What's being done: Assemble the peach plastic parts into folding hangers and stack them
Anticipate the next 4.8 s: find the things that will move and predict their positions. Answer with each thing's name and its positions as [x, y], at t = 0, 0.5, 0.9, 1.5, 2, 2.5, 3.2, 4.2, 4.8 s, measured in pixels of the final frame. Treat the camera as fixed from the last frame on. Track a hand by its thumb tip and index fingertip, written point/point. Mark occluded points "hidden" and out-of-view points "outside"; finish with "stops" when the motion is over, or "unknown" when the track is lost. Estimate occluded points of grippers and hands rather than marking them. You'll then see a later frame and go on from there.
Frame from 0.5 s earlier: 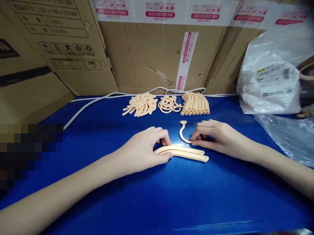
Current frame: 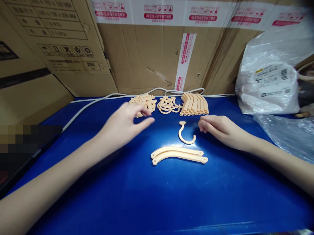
short notched peach hanger pieces: hidden hidden [136, 103] [153, 103] [158, 125] [160, 129] [159, 131] [161, 129] [158, 128]
left hand: [154, 119]/[150, 118] [143, 107]/[129, 108] [138, 106]/[131, 108] [144, 108]/[137, 107] [150, 124]/[144, 125] [151, 130]/[146, 131] [152, 130]/[148, 130] [152, 132]/[159, 133] [150, 132]/[155, 133]
right hand: [201, 122]/[204, 133] [197, 123]/[197, 132] [197, 123]/[197, 132] [196, 126]/[196, 132] [195, 128]/[193, 133] [185, 128]/[181, 125] [176, 129]/[174, 130] [175, 130]/[172, 131] [176, 129]/[170, 131]

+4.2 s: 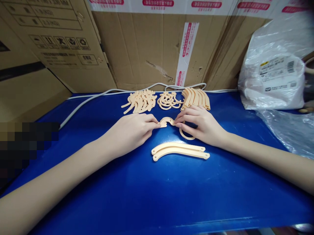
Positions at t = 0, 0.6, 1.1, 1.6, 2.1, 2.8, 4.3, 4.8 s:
peach plastic hanger hook: [182, 133] [182, 133] [182, 133] [182, 133] [181, 131] [192, 111] [187, 112] [185, 113]
long peach hanger arm: [181, 151] [181, 151] [181, 151] [181, 151] [180, 150] [182, 151] [172, 132] [164, 122]
left hand: [153, 128]/[161, 129] [151, 127]/[156, 128] [153, 123]/[155, 125] [172, 151]/[171, 143] [169, 152]/[165, 147] [169, 152]/[165, 152] [153, 99]/[152, 109] [166, 124]/[156, 136]
right hand: [177, 125]/[174, 126] [178, 123]/[172, 127] [181, 119]/[175, 120] [187, 118]/[181, 118] [187, 124]/[181, 122] [186, 120]/[188, 122] [183, 122]/[185, 118] [181, 123]/[183, 123]

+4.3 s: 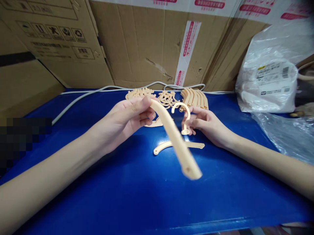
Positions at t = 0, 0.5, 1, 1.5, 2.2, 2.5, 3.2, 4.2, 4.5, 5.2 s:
peach plastic hanger hook: [187, 112] [186, 114] [195, 108] [189, 111] [187, 113] [186, 114] [188, 114] [191, 114] stops
long peach hanger arm: [173, 133] [164, 122] [164, 130] [167, 131] [171, 133] stops
left hand: [155, 99]/[153, 109] [168, 124]/[156, 137] [166, 135]/[159, 140] [171, 136]/[169, 136] [171, 137]/[172, 134] [174, 138]/[172, 132] [174, 138]/[170, 132] [173, 140]/[166, 136] [171, 139]/[166, 137] [169, 138]/[168, 134]
right hand: [184, 123]/[185, 119] [182, 124]/[184, 124] [185, 121]/[190, 118] [185, 122]/[181, 106] [184, 123]/[175, 105] [184, 125]/[174, 106] [183, 124]/[174, 106] [183, 123]/[175, 102] [184, 125]/[175, 104] [184, 124]/[176, 105]

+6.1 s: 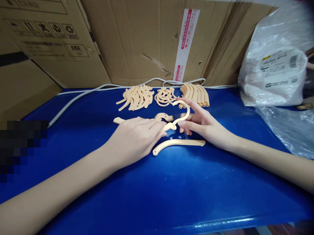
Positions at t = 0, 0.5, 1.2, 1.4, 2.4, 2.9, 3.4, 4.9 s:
peach plastic hanger hook: [188, 110] [186, 111] [168, 95] [160, 99] [165, 107] [167, 109] [170, 113] [168, 111]
long peach hanger arm: [165, 129] [165, 132] [150, 126] [152, 125] [142, 146] stops
long peach hanger arm: [178, 142] [178, 142] [178, 142] [178, 140] [181, 127] [176, 133] [174, 135] [171, 135]
left hand: [165, 131]/[163, 125] [164, 133]/[165, 129] [159, 126]/[158, 119] [163, 127]/[160, 119] [161, 125]/[164, 125] [165, 127]/[169, 125] [166, 130]/[169, 130] [166, 132]/[166, 132]
right hand: [177, 124]/[174, 100] [176, 126]/[172, 102] [175, 129]/[166, 116] [173, 142]/[166, 135] [183, 129]/[175, 125] [176, 138]/[175, 133] [176, 138]/[176, 133] [173, 141]/[170, 133]

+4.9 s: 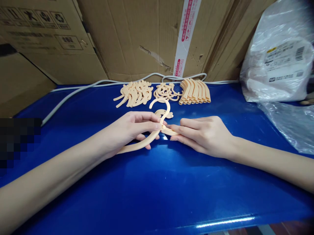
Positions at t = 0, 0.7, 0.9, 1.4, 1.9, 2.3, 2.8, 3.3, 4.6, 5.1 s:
peach plastic hanger hook: [168, 106] [168, 105] [168, 106] [168, 107] [169, 107] [170, 110] [170, 111] [172, 116] [168, 115] [170, 111]
long peach hanger arm: [139, 146] [140, 145] [140, 145] [139, 145] [140, 145] [141, 144] [143, 146] [154, 137] [155, 140] [169, 146]
long peach hanger arm: [172, 133] [172, 133] [173, 134] [173, 133] [175, 133] [180, 134] [182, 129] [184, 120] [175, 120] [174, 107]
left hand: [166, 129]/[166, 129] [167, 129]/[164, 129] [167, 129]/[166, 129] [167, 129]/[165, 129] [168, 129]/[167, 130] [170, 132]/[167, 135] [170, 134]/[165, 143] [172, 143]/[160, 148] [172, 147]/[160, 150] [169, 151]/[162, 150]
right hand: [173, 138]/[170, 130] [174, 139]/[173, 134] [173, 138]/[179, 137] [173, 138]/[178, 138] [172, 137]/[173, 133] [173, 139]/[178, 136] [171, 137]/[179, 130] [171, 136]/[176, 112] [173, 138]/[166, 125] [178, 123]/[180, 124]

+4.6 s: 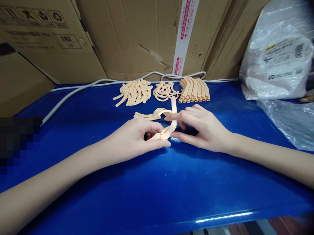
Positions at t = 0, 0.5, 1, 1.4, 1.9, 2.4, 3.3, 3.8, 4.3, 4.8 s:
peach plastic hanger hook: [167, 112] [169, 108] [177, 104] [179, 105] [180, 106] [178, 108] [176, 113] stops
long peach hanger arm: [155, 138] [169, 143] [174, 140] [179, 135] [181, 132] stops
long peach hanger arm: [174, 117] [173, 105] [178, 100] [180, 102] [183, 104] [182, 106] [179, 110] stops
short notched peach hanger pieces: [154, 116] [154, 116] [154, 116] [154, 116] [161, 112] [153, 114] [151, 113] stops
left hand: [171, 144]/[160, 147] [168, 148]/[162, 147] [168, 145]/[169, 141] [169, 143]/[168, 132] [169, 131]/[166, 114] [149, 119]/[152, 115] [140, 121]/[147, 117] stops
right hand: [172, 135]/[165, 122] [177, 120]/[179, 122] [185, 114]/[182, 111] [189, 112]/[183, 108] [189, 112]/[182, 103] [188, 113]/[179, 103] [186, 112]/[178, 100] [186, 112]/[178, 102] [185, 112]/[178, 103] [184, 112]/[176, 110]

